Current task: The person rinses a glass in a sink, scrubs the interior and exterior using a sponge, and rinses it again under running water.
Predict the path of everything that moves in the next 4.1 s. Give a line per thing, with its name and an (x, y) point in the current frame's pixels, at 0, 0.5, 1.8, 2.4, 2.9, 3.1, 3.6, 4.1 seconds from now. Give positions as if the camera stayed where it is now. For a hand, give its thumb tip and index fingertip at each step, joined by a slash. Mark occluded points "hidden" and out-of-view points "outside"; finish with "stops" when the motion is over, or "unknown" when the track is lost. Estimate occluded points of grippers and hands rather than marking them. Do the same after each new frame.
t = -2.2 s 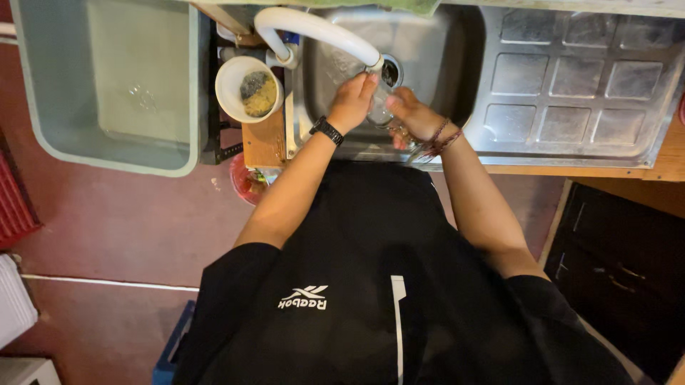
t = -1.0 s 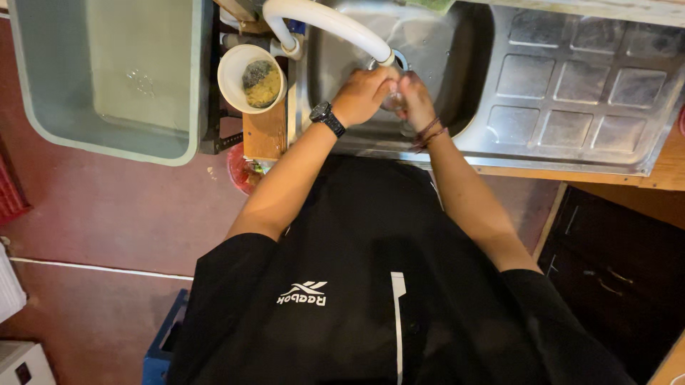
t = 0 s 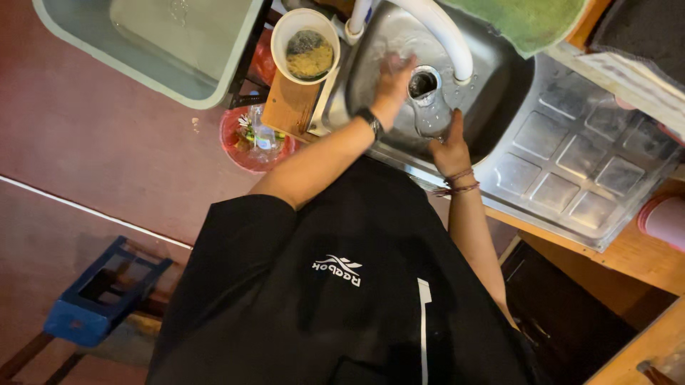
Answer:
clear stemmed glass: (430, 111) hidden (425, 98) (462, 125) (454, 128) (468, 128) (463, 122) (458, 129)
yellow and green sponge: (310, 62) (310, 62) (457, 117) (484, 141) (500, 134) (509, 144) (470, 144) (478, 140)
left hand: (415, 57)/(400, 56) (409, 87)/(404, 69) (417, 133)/(406, 97) (437, 137)/(463, 97) (447, 151)/(447, 128) (456, 149)/(463, 132) (442, 148)/(442, 144) (441, 151)/(447, 138)
right hand: (433, 139)/(460, 108) (343, 76)/(338, 71) (464, 132)/(488, 99) (470, 149)/(508, 128) (489, 155)/(521, 118) (484, 156)/(533, 127) (468, 155)/(488, 132) (480, 149)/(499, 123)

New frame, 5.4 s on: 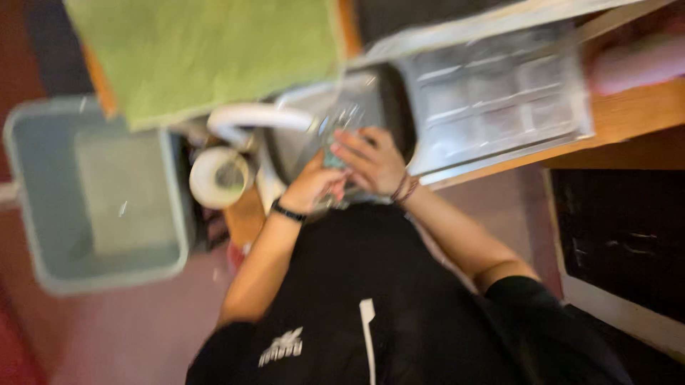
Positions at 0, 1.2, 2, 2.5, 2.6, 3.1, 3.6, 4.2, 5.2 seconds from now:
clear stemmed glass: (336, 139) (340, 131) (341, 128) (340, 131) (344, 137) (347, 140) (345, 138) (343, 143) (348, 149)
yellow and green sponge: (335, 156) (358, 117) (344, 140) (344, 148) (356, 127) (349, 140) (351, 141) (353, 134) (353, 133)
left hand: (345, 172)/(341, 150) (335, 156)/(346, 165) (335, 158)/(348, 165) (344, 175)/(347, 172) (346, 177)/(345, 176) (345, 181)/(354, 172) (343, 179)/(350, 176) (338, 179)/(339, 177) (335, 174)/(332, 173)
right hand: (350, 170)/(337, 147) (357, 148)/(352, 122) (355, 151)/(349, 123) (358, 158)/(342, 136) (362, 148)/(348, 123) (361, 153)/(345, 133) (361, 156)/(343, 139) (357, 157)/(340, 138) (356, 147)/(350, 123)

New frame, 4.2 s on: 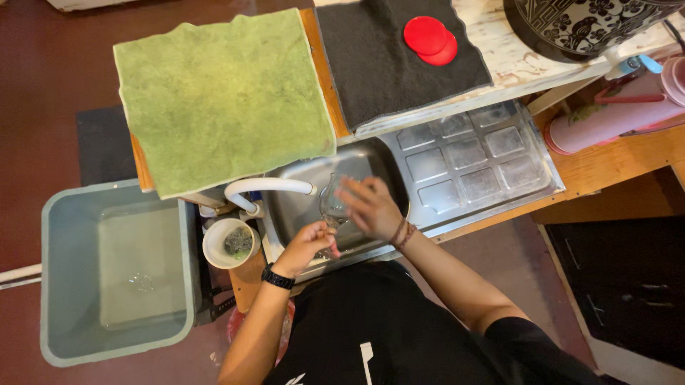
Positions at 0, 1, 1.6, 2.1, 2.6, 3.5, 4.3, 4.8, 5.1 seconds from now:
clear stemmed glass: (336, 205) (340, 209) (347, 204) (357, 192) (352, 205) (351, 204) (346, 204) (341, 201) (339, 197)
yellow and green sponge: (344, 196) (344, 195) (375, 176) (330, 202) (350, 185) (349, 198) (351, 189) (350, 189) (354, 186)
left hand: (333, 237)/(334, 236) (330, 232)/(327, 231) (326, 233)/(323, 227) (329, 230)/(330, 227) (348, 232)/(347, 234) (345, 239)/(353, 241) (348, 242)/(356, 233) (345, 242)/(354, 231) (344, 238)/(343, 233)
right hand: (348, 216)/(332, 199) (347, 207)/(340, 187) (387, 186)/(384, 167) (342, 216)/(334, 197) (361, 202)/(351, 186) (369, 207)/(356, 193) (367, 214)/(352, 198) (362, 210)/(348, 199) (370, 212)/(364, 187)

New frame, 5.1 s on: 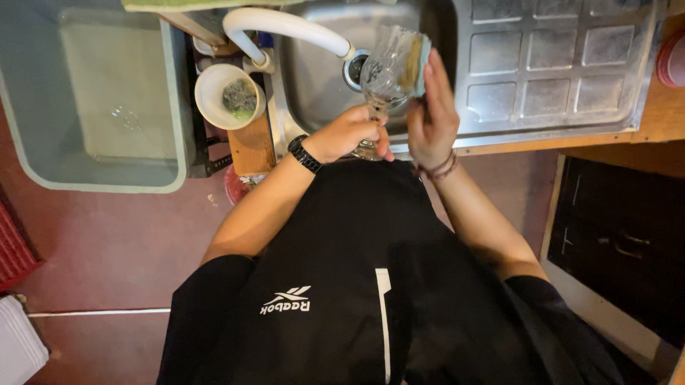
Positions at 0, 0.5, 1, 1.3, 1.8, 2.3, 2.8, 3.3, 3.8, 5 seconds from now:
clear stemmed glass: (387, 75) (397, 80) (359, 85) (373, 93) (388, 80) (398, 77) (382, 81) (393, 100) (380, 111) (372, 114)
yellow and green sponge: (415, 64) (409, 80) (408, 77) (376, 78) (389, 84) (436, 49) (433, 81) (419, 94) (382, 113) (369, 118)
left hand: (378, 131)/(380, 125) (376, 133)/(381, 130) (367, 106)/(371, 106) (374, 103)/(378, 111) (364, 97)/(385, 110) (377, 103)/(388, 118) (343, 103)/(342, 105) (360, 113)/(362, 102) (357, 120)/(367, 85) (342, 106)/(351, 96)
right hand: (422, 106)/(429, 68) (411, 83)/(402, 62) (409, 93)/(403, 69) (398, 101)/(389, 78) (407, 106)/(390, 82) (448, 67)/(445, 44) (438, 97)/(421, 89) (413, 101)/(424, 90) (392, 147)/(386, 115) (372, 136)/(368, 115)

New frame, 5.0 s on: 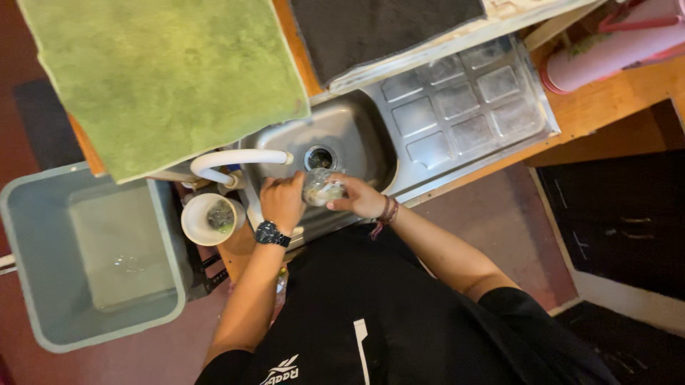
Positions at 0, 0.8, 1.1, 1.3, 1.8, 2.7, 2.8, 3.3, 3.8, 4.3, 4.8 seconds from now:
yellow and green sponge: (320, 192) (316, 191) (322, 184) (314, 189) (314, 187) (316, 190) (315, 190) (315, 189) (343, 166) (350, 166) (330, 189)
left hand: (297, 190)/(301, 180) (294, 194)/(300, 173) (293, 189)/(297, 178) (294, 194)/(297, 176) (298, 194)/(296, 175) (301, 192)/(301, 177) (300, 193)/(301, 177) (298, 191)/(300, 172) (314, 195)/(301, 177) (319, 194)/(309, 171) (330, 212)/(318, 171)
right hand: (326, 206)/(319, 190) (329, 208)/(329, 206) (328, 193)/(322, 180) (330, 199)/(321, 193) (328, 198)/(320, 187) (328, 207)/(343, 205) (330, 206)/(323, 198) (325, 206)/(316, 200) (331, 175)/(341, 165) (350, 174)/(339, 167) (349, 205)/(336, 200)

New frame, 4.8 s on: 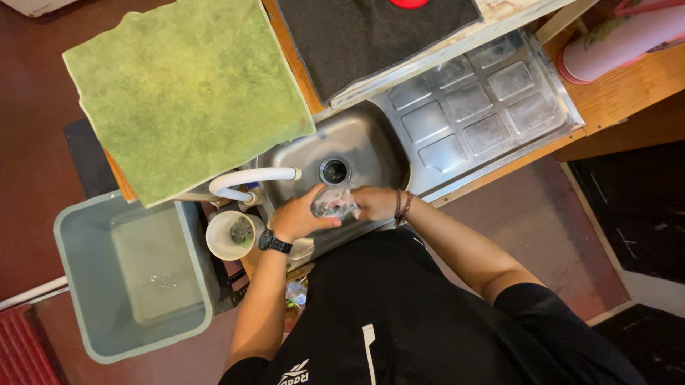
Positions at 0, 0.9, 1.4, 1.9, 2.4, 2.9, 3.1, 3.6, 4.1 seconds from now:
clear stemmed glass: (333, 203) (331, 180) (327, 173) (326, 175) (317, 170) (309, 169) (302, 173) (313, 178) (316, 181)
yellow and green sponge: (340, 203) (342, 165) (322, 180) (349, 173) (340, 197) (342, 196) (350, 192) (346, 200) (350, 203)
left hand: (339, 225)/(327, 187) (321, 184)/(320, 175) (292, 183)/(334, 182) (335, 184)/(320, 170) (338, 179)/(333, 174) (332, 174)/(323, 170) (329, 174)/(317, 171) (334, 178)/(331, 174) (338, 179)/(335, 176)
right hand: (359, 218)/(347, 213) (346, 172)/(341, 153) (327, 209)/(313, 197) (343, 174)/(341, 157) (344, 204)/(335, 188) (351, 203)/(340, 185) (357, 199)/(350, 184) (353, 197)/(344, 191) (348, 199)/(343, 193)

